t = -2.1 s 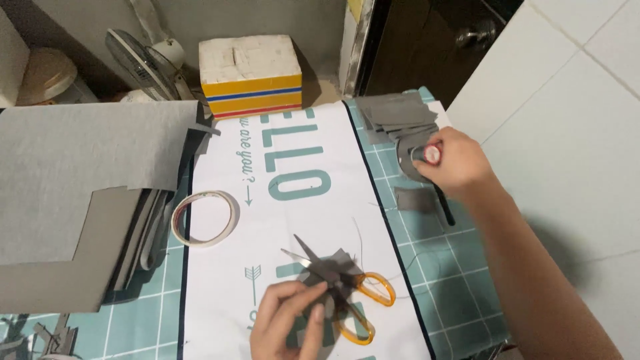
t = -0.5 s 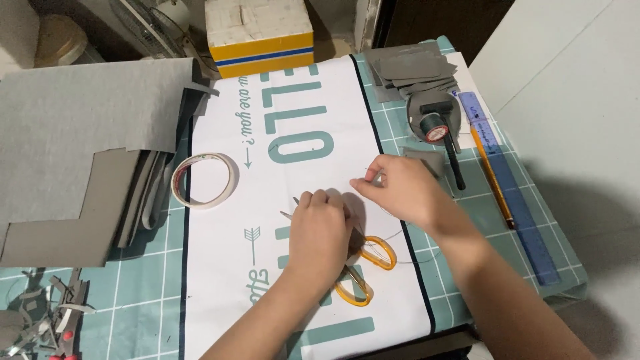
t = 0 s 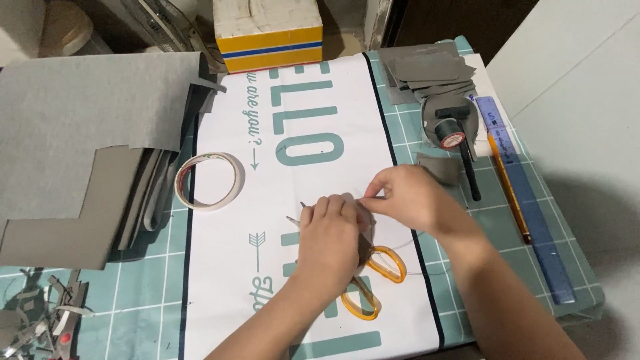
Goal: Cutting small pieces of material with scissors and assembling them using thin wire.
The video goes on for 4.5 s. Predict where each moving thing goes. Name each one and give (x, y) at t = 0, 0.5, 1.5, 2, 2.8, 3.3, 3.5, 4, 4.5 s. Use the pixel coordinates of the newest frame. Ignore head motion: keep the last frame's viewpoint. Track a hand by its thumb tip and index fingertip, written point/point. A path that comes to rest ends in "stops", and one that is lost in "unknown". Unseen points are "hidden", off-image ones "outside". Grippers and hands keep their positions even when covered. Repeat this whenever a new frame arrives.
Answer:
thin dark thread with needle: (385, 232) (370, 203) (359, 197) (346, 176) (350, 175) (346, 176) stops
left hand: (358, 233)/(354, 220) (342, 184)/(339, 181) (334, 178)/(315, 153) (350, 196)/(332, 160) (354, 192)/(356, 186) (338, 179)/(344, 176) (333, 176)/(342, 172) (347, 188)/(349, 180) (348, 186)/(350, 184)
right hand: (363, 202)/(370, 200) (369, 196)/(364, 195) (366, 183)/(358, 153) (353, 203)/(350, 193) (368, 171)/(367, 176) (358, 176)/(359, 177) (355, 183)/(358, 180) (361, 176)/(361, 176) (359, 183)/(356, 181)

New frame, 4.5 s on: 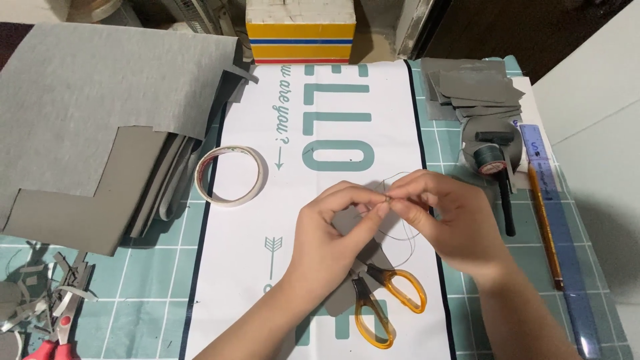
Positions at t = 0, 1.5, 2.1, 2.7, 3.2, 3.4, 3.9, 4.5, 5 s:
left hand: (385, 209)/(388, 207) (376, 206)/(374, 199) (370, 203)/(371, 201) (378, 206)/(384, 214) (377, 202)/(384, 206) (380, 202)/(386, 202) (373, 197)/(381, 202) (377, 201)/(380, 203) (382, 205)/(379, 205)

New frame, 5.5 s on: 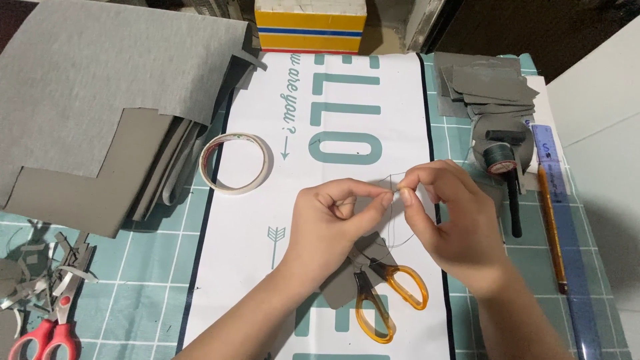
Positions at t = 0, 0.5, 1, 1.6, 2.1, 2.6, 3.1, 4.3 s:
thin dark thread with needle: (396, 205) (396, 206) (397, 205) (418, 202) (383, 196) (396, 194) (355, 191) (340, 173)
left hand: (387, 198)/(389, 199) (385, 201)/(386, 205) (386, 201)/(387, 205) (388, 200)/(389, 202) (335, 157)/(344, 156) (366, 198)/(367, 189) (322, 155)/(337, 158) (315, 147)/(335, 153)
right hand: (408, 191)/(405, 190) (409, 189)/(406, 188) (401, 196)/(398, 196) (463, 161)/(438, 168) (360, 226)/(354, 225) (325, 238)/(323, 190) (362, 195)/(342, 215) (353, 176)/(339, 195)

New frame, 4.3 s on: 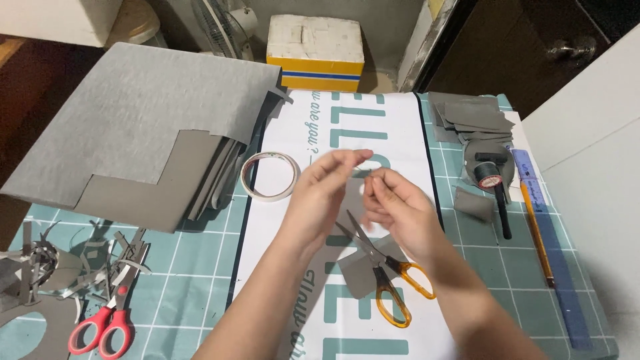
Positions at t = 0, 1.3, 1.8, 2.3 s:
thin dark thread with needle: (370, 175) (314, 237) (422, 242) (425, 236)
left hand: (353, 154)/(367, 160) (141, 216)/(148, 218) (242, 227)/(250, 225) (262, 214)/(287, 218)
right hand: (379, 178)/(367, 194) (484, 248)/(481, 246) (629, 225)/(631, 214) (629, 288)/(635, 282)

